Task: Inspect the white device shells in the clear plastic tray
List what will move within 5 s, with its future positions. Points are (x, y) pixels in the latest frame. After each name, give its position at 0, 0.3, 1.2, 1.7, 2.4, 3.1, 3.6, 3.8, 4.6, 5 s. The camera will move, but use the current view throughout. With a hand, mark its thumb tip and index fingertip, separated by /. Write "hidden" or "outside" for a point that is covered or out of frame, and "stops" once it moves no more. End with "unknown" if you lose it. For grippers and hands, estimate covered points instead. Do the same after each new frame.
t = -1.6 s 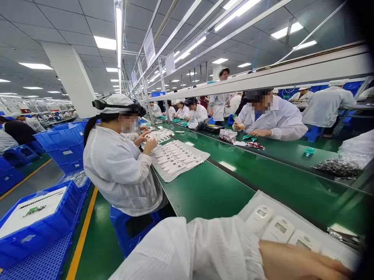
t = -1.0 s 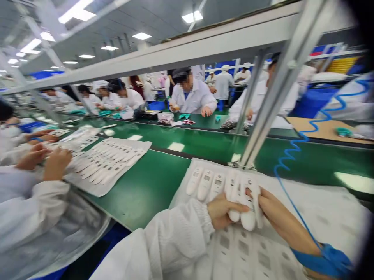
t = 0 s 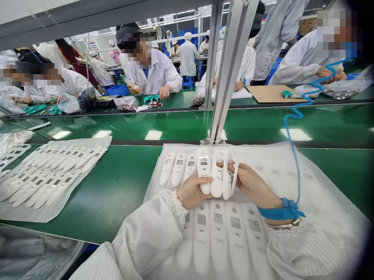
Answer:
white device shell: (205, 171) (204, 167) (204, 168) (201, 167) (204, 169) (189, 161) (191, 160) (186, 157) (181, 158) (200, 168)
white device shell: (217, 174) (219, 174) (219, 173) (215, 170) (218, 170) (202, 164) (204, 164) (199, 160) (194, 160) (215, 169)
white device shell: (226, 175) (229, 174) (228, 175) (227, 175) (229, 178) (216, 171) (217, 171) (225, 167) (229, 175) (229, 175)
left hand: (215, 178)/(220, 171) (216, 194)/(220, 176) (221, 185)/(220, 176) (220, 180)/(217, 171) (229, 188)/(225, 170) (214, 175)/(204, 160) (213, 172)/(206, 160) (204, 165)/(199, 158) (199, 164)/(194, 157) (217, 176)/(215, 169)
right hand: (222, 162)/(218, 165) (223, 165)/(218, 165) (220, 169)/(217, 166) (222, 162)/(219, 166) (222, 172)/(216, 164) (221, 166)/(215, 163) (222, 165)/(218, 163) (227, 162)/(224, 162) (241, 171)/(242, 174) (227, 167)/(225, 169)

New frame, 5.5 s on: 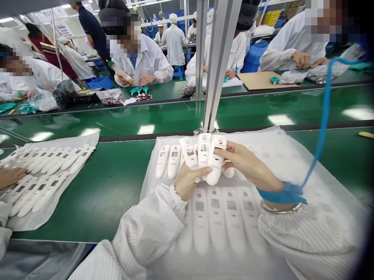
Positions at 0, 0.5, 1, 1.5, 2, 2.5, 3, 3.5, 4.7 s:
white device shell: (190, 157) (188, 156) (189, 155) (194, 156) (191, 156) (194, 156) (198, 159) (208, 166) (266, 164)
white device shell: (205, 153) (200, 148) (201, 149) (210, 154) (207, 153) (207, 155) (213, 156) (221, 162) (252, 159)
white device shell: (216, 159) (215, 157) (216, 155) (236, 159) (249, 159) (240, 162) stops
left hand: (213, 166)/(209, 151) (211, 166)/(209, 160) (214, 167)/(212, 151) (218, 170)/(207, 153) (214, 166)/(205, 154) (209, 163)/(207, 155) (212, 166)/(212, 153) (204, 157)/(219, 154) (224, 180)/(228, 173)
right hand: (214, 150)/(211, 149) (216, 164)/(210, 143) (216, 163)/(210, 154) (232, 139)/(234, 147) (246, 133)/(251, 150) (236, 150)/(241, 145) (219, 151)/(216, 148) (212, 156)/(208, 155) (258, 143)/(258, 153)

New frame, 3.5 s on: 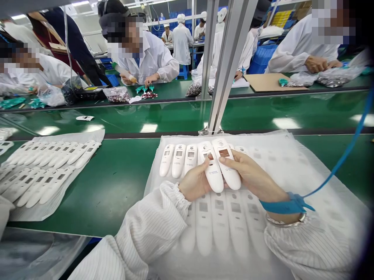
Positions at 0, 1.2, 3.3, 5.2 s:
white device shell: (211, 166) (275, 166) (269, 161) (269, 161)
white device shell: (227, 163) (253, 159) stops
left hand: (210, 157)/(226, 155) (230, 181)/(233, 175) unknown
right hand: (218, 157)/(213, 156) (265, 146)/(265, 156) outside unknown

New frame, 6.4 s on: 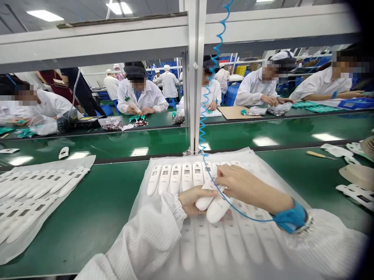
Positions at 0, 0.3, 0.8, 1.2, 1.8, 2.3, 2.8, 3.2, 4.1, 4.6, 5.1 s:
white device shell: (206, 198) (197, 173) (186, 171) (189, 171) (186, 173) (184, 173) (187, 170) (187, 169) (185, 168) (186, 169) (191, 172)
white device shell: (219, 206) (211, 192) (202, 174) (198, 182) (197, 180) (195, 179) (198, 175) (199, 172) (198, 170) (200, 172) (225, 171)
white device shell: hidden (215, 180) (208, 177) (208, 174) (208, 178) (210, 176) (211, 186) (212, 182) (210, 180) (210, 169) (238, 169)
left hand: (220, 192)/(226, 193) (209, 188)/(207, 175) (198, 171)/(196, 164) (195, 169)/(198, 164) (194, 169)/(192, 165) (192, 168)/(192, 166) (193, 170)/(193, 161) (185, 164)/(193, 159) (198, 174)/(197, 164) (200, 176)/(200, 166) (201, 174)/(200, 168)
right hand: (227, 184)/(222, 187) (216, 177)/(211, 161) (203, 165)/(197, 166) (207, 165)/(202, 164) (205, 170)/(200, 165) (209, 166)/(202, 166) (199, 181)/(196, 174) (201, 175)/(200, 170) (200, 175)/(199, 170) (208, 164)/(203, 163) (227, 162)/(226, 164)

